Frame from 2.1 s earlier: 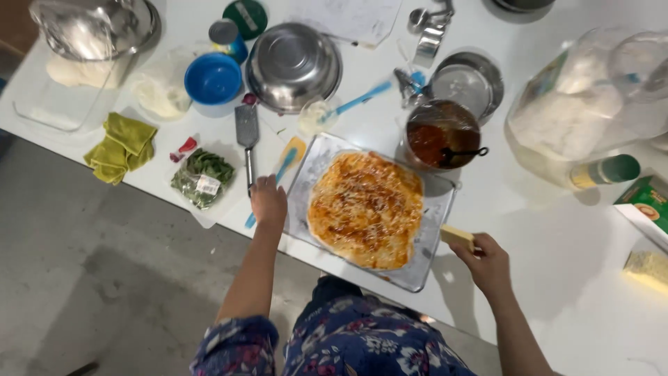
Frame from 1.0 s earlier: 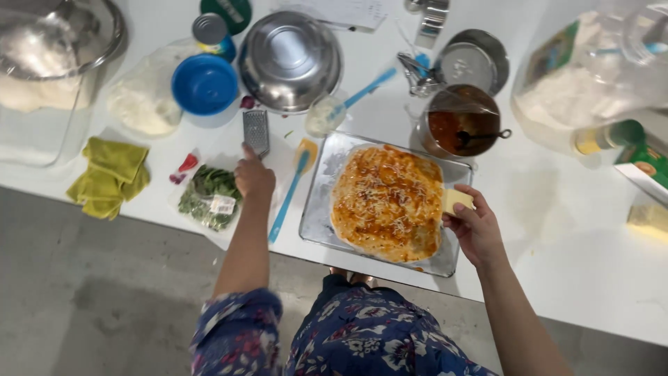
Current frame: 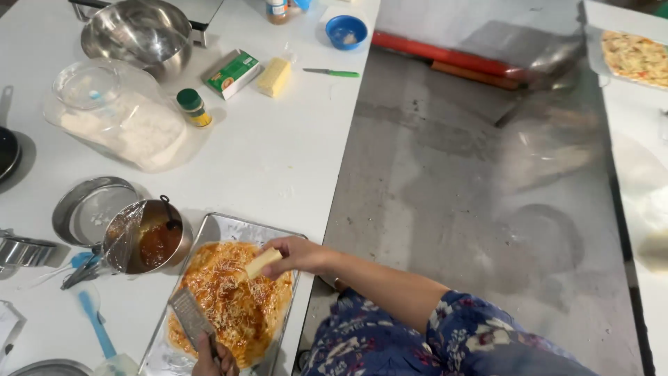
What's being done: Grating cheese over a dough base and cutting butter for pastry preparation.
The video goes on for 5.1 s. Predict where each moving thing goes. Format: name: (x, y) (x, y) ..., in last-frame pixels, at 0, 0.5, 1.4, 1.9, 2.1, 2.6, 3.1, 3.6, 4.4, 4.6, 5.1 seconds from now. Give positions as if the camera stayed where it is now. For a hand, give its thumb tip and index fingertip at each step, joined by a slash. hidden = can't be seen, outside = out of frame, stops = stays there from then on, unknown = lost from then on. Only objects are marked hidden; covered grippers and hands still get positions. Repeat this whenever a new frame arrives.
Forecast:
flat metal grater with black handle: (195, 323) (252, 309) (228, 349) (217, 354) (193, 357) (173, 362) (168, 357) (161, 348) (156, 337) (160, 330) (171, 308)
small pale yellow piece of cheese: (262, 263) (322, 248) (250, 340) (229, 295) (208, 324) (188, 310) (179, 298) (182, 275) (187, 283) (197, 260) (190, 261)
left hand: (202, 338)/(221, 356) (248, 332)/(261, 353) (251, 374)/(228, 366) (231, 363)/(220, 366) (217, 357)/(206, 360) (190, 363)/(180, 363) (187, 360)/(176, 359) (179, 355)/(167, 357) (176, 345)/(163, 348) (176, 339)/(163, 339) (186, 308)/(172, 309)
right hand: (264, 274)/(257, 263) (318, 254)/(312, 250) (249, 363)/(246, 326) (220, 320)/(225, 294) (199, 347)/(203, 319) (179, 330)/(185, 309) (170, 319)/(179, 301) (171, 295)/(179, 281) (175, 305)/(183, 290) (182, 279)/(190, 266) (181, 273)/(188, 259)

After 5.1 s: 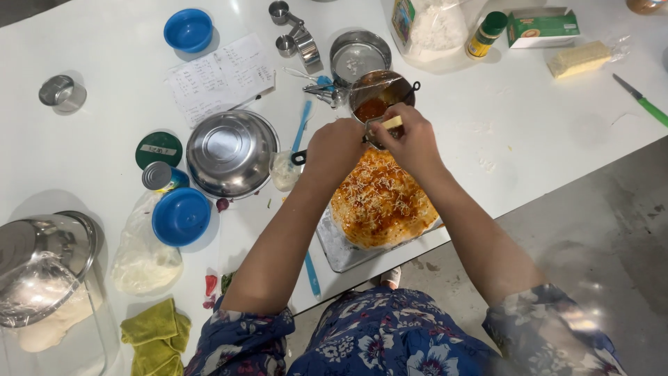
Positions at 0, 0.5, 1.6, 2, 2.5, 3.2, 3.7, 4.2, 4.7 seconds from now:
flat metal grater with black handle: (371, 135) (376, 132) (353, 152) (351, 155) (348, 160) (353, 169) (394, 150) (404, 141) (417, 141)
small pale yellow piece of cheese: (391, 122) (396, 121) (390, 131) (390, 138) (386, 144) (383, 151) (436, 124) (435, 119) (443, 127)
left hand: (364, 149)/(355, 141) (371, 148)/(362, 141) (335, 169)/(329, 161) (334, 173)/(329, 164) (332, 176)/(325, 168) (341, 185)/(333, 180) (376, 167)/(366, 159) (392, 157)/(381, 150) (405, 157)/(396, 150)
right hand: (380, 124)/(391, 120) (383, 123)/(395, 117) (375, 131)/(386, 128) (376, 140)/(387, 140) (366, 147)/(376, 145) (369, 154)/(380, 151) (420, 124)/(433, 122) (418, 122)/(432, 118) (425, 130)/(440, 124)

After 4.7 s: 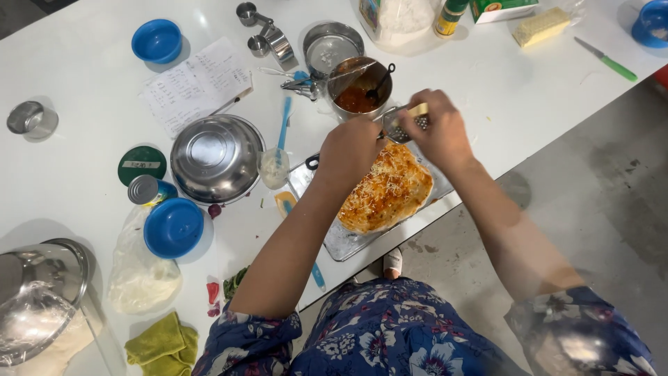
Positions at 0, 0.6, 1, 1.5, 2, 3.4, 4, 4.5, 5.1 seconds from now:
flat metal grater with black handle: (394, 126) (407, 112) (385, 110) (359, 115) (344, 125) (323, 145) (353, 163) (368, 167) (380, 168)
small pale yellow piece of cheese: (417, 110) (436, 90) (410, 87) (392, 88) (370, 99) (338, 146) (375, 149) (387, 152) (409, 147)
left hand: (384, 144)/(374, 139) (394, 130)/(384, 126) (371, 129)/(362, 122) (347, 135)/(338, 127) (330, 141)/(323, 134) (323, 163)/(313, 158) (345, 178)/(337, 173) (358, 182)/(348, 179) (368, 185)/(358, 182)
right hand: (401, 115)/(415, 107) (422, 95)/(435, 87) (395, 95)/(406, 84) (378, 96)/(386, 86) (360, 104)/(368, 92) (331, 144)/(337, 137) (364, 151)/(370, 146) (377, 154)/(383, 145) (396, 150)/(402, 146)

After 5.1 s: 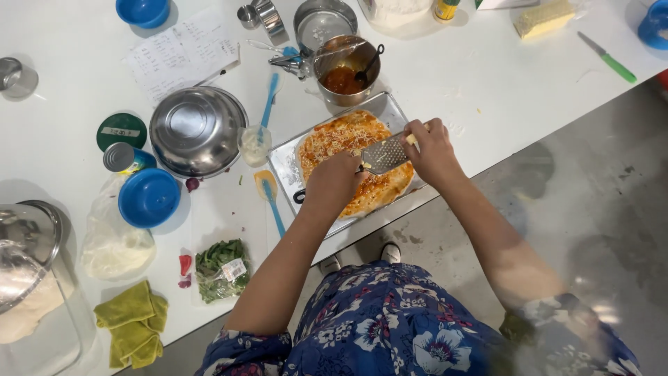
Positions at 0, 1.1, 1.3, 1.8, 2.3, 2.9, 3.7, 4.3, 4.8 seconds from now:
flat metal grater with black handle: (380, 158) (388, 178) (393, 182) (369, 194) (357, 188) (363, 194) (375, 181) (341, 173) (325, 178)
small pale yellow piece of cheese: (411, 139) (401, 170) (418, 157) (385, 175) (367, 184) (385, 180) (396, 168) (355, 165) (335, 171)
left hand: (366, 174)/(357, 170) (386, 192)/(377, 187) (382, 198)/(374, 193) (363, 208)/(356, 203) (356, 207)/(346, 205) (350, 210)/(342, 205) (362, 197)/(355, 191) (337, 190)/(327, 188) (323, 195)/(314, 192)
right hand: (398, 141)/(404, 137) (392, 170)/(399, 166) (407, 162)/(413, 155) (375, 179)/(381, 171) (362, 187)/(370, 179) (376, 184)/(384, 178) (388, 172)/(393, 162) (352, 169)/(352, 159) (331, 177)/(331, 163)

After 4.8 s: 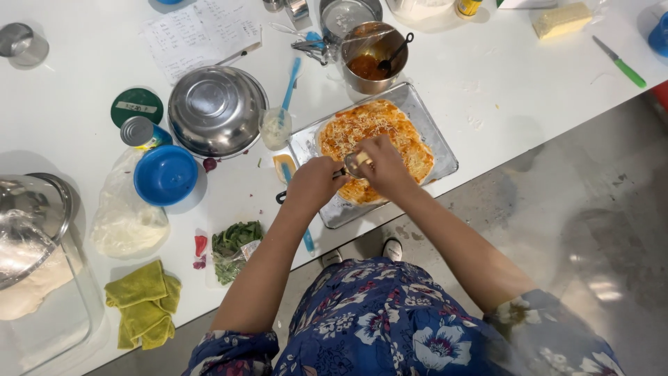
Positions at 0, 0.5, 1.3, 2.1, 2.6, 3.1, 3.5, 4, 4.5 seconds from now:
flat metal grater with black handle: (352, 165) (355, 167) (361, 156) (352, 143) (334, 133) (329, 133) (327, 132) (356, 131) (367, 124)
small pale yellow piece of cheese: (362, 158) (377, 152) (386, 137) (365, 126) (355, 112) (359, 110) (357, 108) (377, 117) (382, 117)
left hand: (349, 181)/(339, 179) (344, 185)/(338, 179) (349, 175)/(340, 168) (346, 159)/(337, 151) (326, 154)/(317, 148) (318, 155)/(311, 148) (314, 153)/(308, 147) (349, 149)/(341, 140) (363, 141)/(356, 133)
right hand: (358, 164)/(359, 150) (372, 165)/(374, 140) (374, 143)/(383, 132) (355, 129)/(363, 120) (345, 117)/(352, 112) (342, 116)/(347, 112) (340, 113)/(346, 111) (365, 120)/(368, 118) (372, 118)/(378, 114)

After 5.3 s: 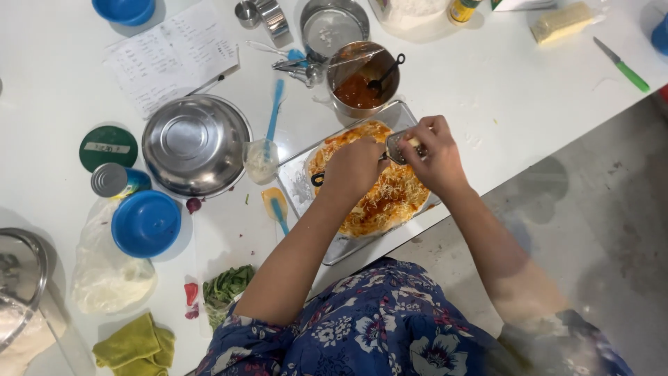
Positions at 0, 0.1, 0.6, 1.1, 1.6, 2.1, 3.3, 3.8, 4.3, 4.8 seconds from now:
flat metal grater with black handle: (396, 149) (404, 151) (405, 148) (413, 141) (405, 131) (395, 138) (342, 130) (342, 126) (341, 133) (327, 185)
small pale yellow piece of cheese: (413, 142) (430, 134) (437, 137) (444, 127) (423, 121) (420, 121) (356, 114) (358, 111) (363, 114) (350, 173)
left hand: (388, 164)/(380, 157) (389, 167)/(382, 159) (390, 164)/(383, 158) (397, 155)/(387, 150) (387, 138)/(384, 137) (372, 144)/(368, 143) (331, 147)/(322, 139) (333, 143)/(322, 134) (325, 149)/(321, 141) (316, 203)/(310, 195)
right hand: (404, 138)/(410, 137) (415, 134)/(422, 131) (419, 137)/(423, 135) (431, 128)/(436, 125) (413, 120)/(418, 119) (409, 120)/(415, 119) (347, 116)/(355, 114) (349, 113)/(358, 110) (350, 118)/(358, 114) (339, 179)/(345, 173)

